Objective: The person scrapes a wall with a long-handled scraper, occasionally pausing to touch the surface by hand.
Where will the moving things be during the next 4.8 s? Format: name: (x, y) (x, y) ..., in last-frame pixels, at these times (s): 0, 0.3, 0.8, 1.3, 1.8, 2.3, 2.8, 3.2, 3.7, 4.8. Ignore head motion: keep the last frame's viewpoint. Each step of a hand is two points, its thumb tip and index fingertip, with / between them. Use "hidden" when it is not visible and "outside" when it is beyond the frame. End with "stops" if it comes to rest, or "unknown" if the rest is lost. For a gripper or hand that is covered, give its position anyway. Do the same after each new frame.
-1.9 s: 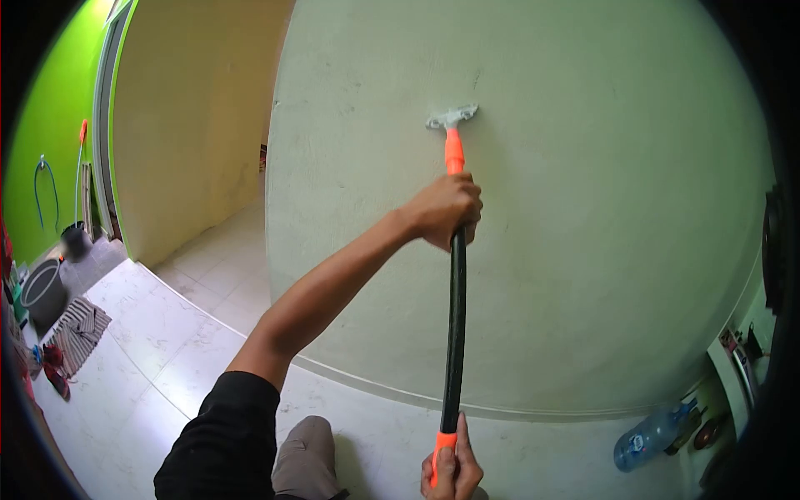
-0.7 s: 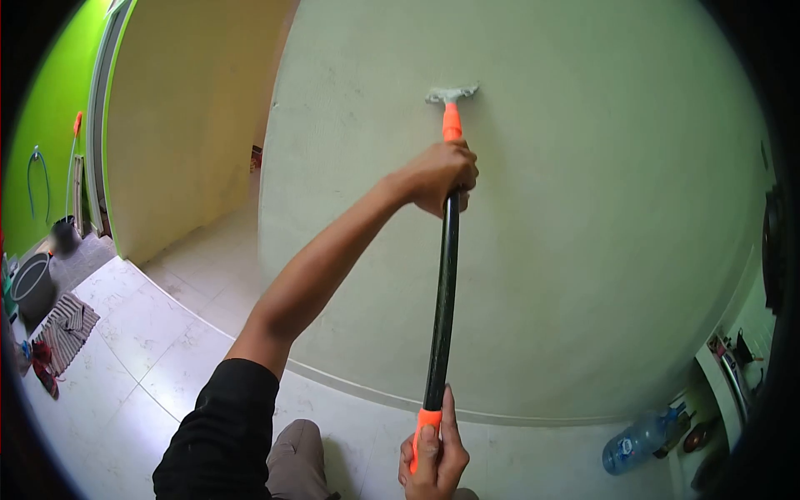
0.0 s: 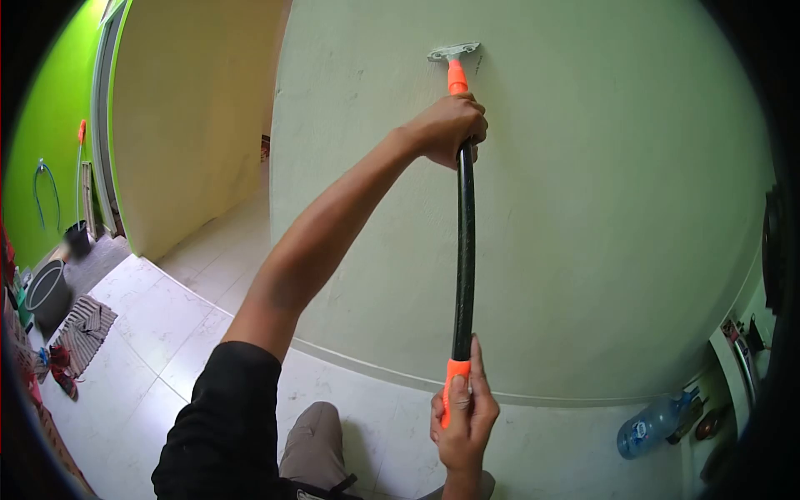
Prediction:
long-handled scraper with black and orange handle: (466, 219) (453, 264) (449, 274) (450, 252) (448, 257) (456, 230) (461, 241) (458, 245) (455, 230) (463, 212)
left hand: (468, 151)/(457, 144) (453, 204)/(446, 201) (451, 227)/(444, 225) (453, 212)/(444, 208) (452, 212)/(442, 207) (458, 176)/(448, 170) (458, 184)/(448, 179) (456, 190)/(448, 187) (455, 178)/(446, 172) (457, 162)/(453, 155)
right hand: (457, 384)/(469, 347) (449, 431)/(459, 397) (434, 432)/(447, 406) (439, 425)/(454, 396) (437, 423)/(452, 392) (448, 403)/(464, 369) (454, 416)/(467, 380) (457, 416)/(469, 381) (451, 413)/(464, 377) (459, 397)/(472, 358)

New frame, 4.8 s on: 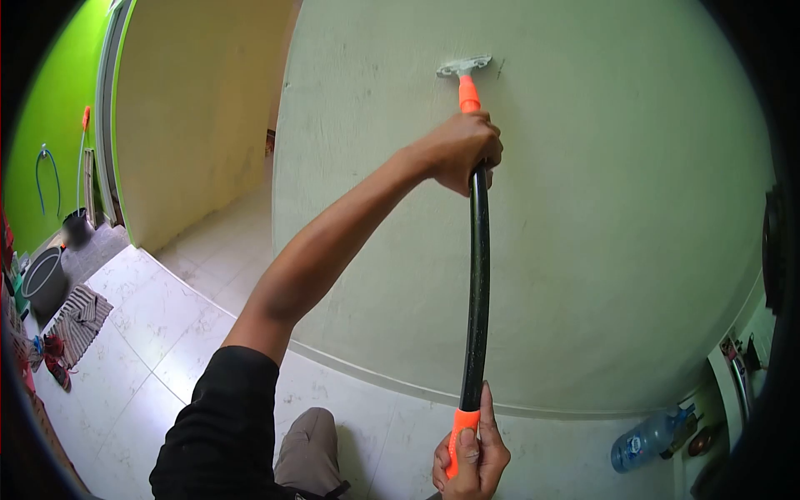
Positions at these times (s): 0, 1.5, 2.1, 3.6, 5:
long-handled scraper with black and orange handle: (481, 235) (486, 208) (487, 223) (402, 245) (378, 264)
left hand: (475, 177)/(471, 169) (472, 143)/(473, 137) (485, 156)/(477, 150) (406, 192)/(394, 192) (380, 215)/(372, 217)
right hand: (466, 431)/(481, 388) (475, 395)/(486, 349) (473, 414)/(486, 371) (416, 422)/(433, 386) (397, 426)/(412, 393)

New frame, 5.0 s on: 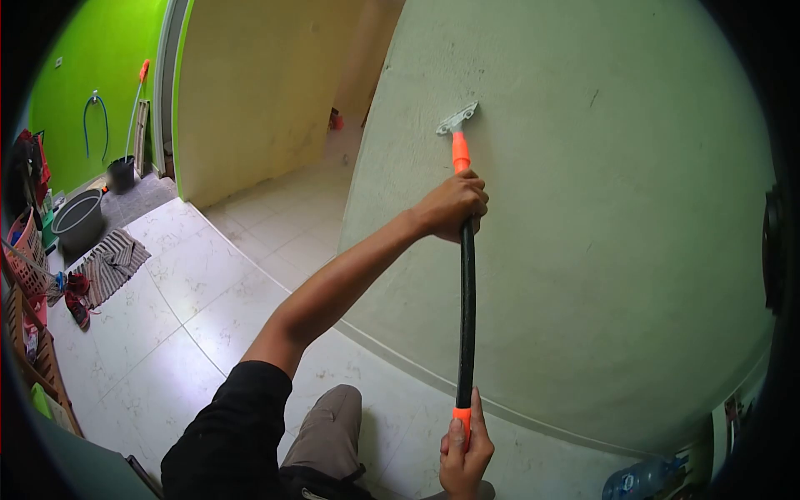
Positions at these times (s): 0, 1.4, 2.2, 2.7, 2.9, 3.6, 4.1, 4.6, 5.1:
long-handled scraper with black and orange handle: (469, 265) (456, 276) (447, 258) (462, 302) (490, 358) (508, 386) (534, 376) (600, 410) (613, 408)
left hand: (471, 217)/(465, 218) (462, 251)/(456, 249) (453, 227)/(447, 223) (471, 278)/(465, 277) (499, 344)/(493, 342) (522, 376)/(515, 376) (550, 344)/(596, 322) (533, 200)/(528, 155) (500, 256)/(510, 222)
right hand: (457, 420)/(475, 390) (435, 422)/(451, 400) (430, 400)/(446, 378) (434, 440)/(451, 420) (451, 472)/(452, 476) (448, 492)/outside (451, 498)/(450, 499) outside outside

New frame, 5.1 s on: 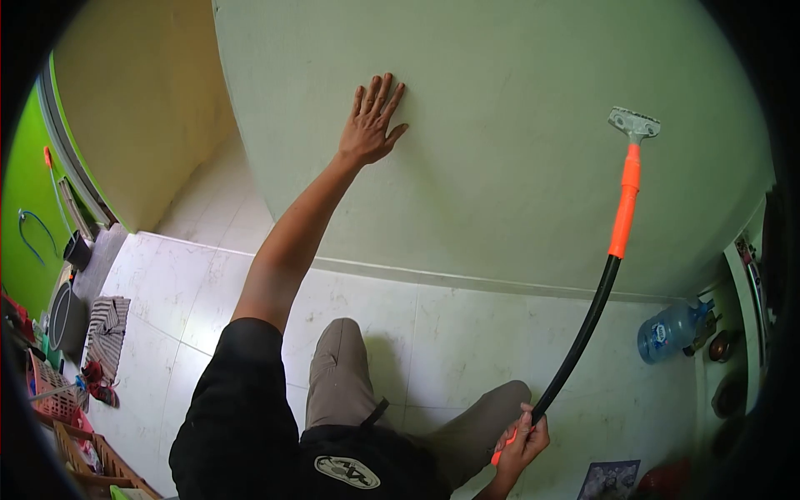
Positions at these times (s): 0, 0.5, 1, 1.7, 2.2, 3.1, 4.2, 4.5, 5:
long-handled scraper with black and orange handle: (612, 264) (602, 262) (552, 256) (442, 254) (362, 289) (353, 315) (361, 310) (384, 290) (404, 281)
left hand: (409, 124)/(402, 84) (383, 180)/(384, 144) (390, 325)/(392, 315) (418, 399)/(426, 391) (380, 353)/(374, 321) (340, 301)/(351, 297) (350, 300)/(354, 289) (361, 237)/(382, 246) (409, 235)/(415, 260)
right hand: (526, 415)/(520, 409) (522, 418)/(513, 412) (507, 411)/(497, 407) (465, 406)/(464, 400) (428, 408)/(437, 403) (428, 422)/(441, 411) (422, 400)/(438, 408) (408, 376)/(416, 387) (381, 375)/(391, 388)

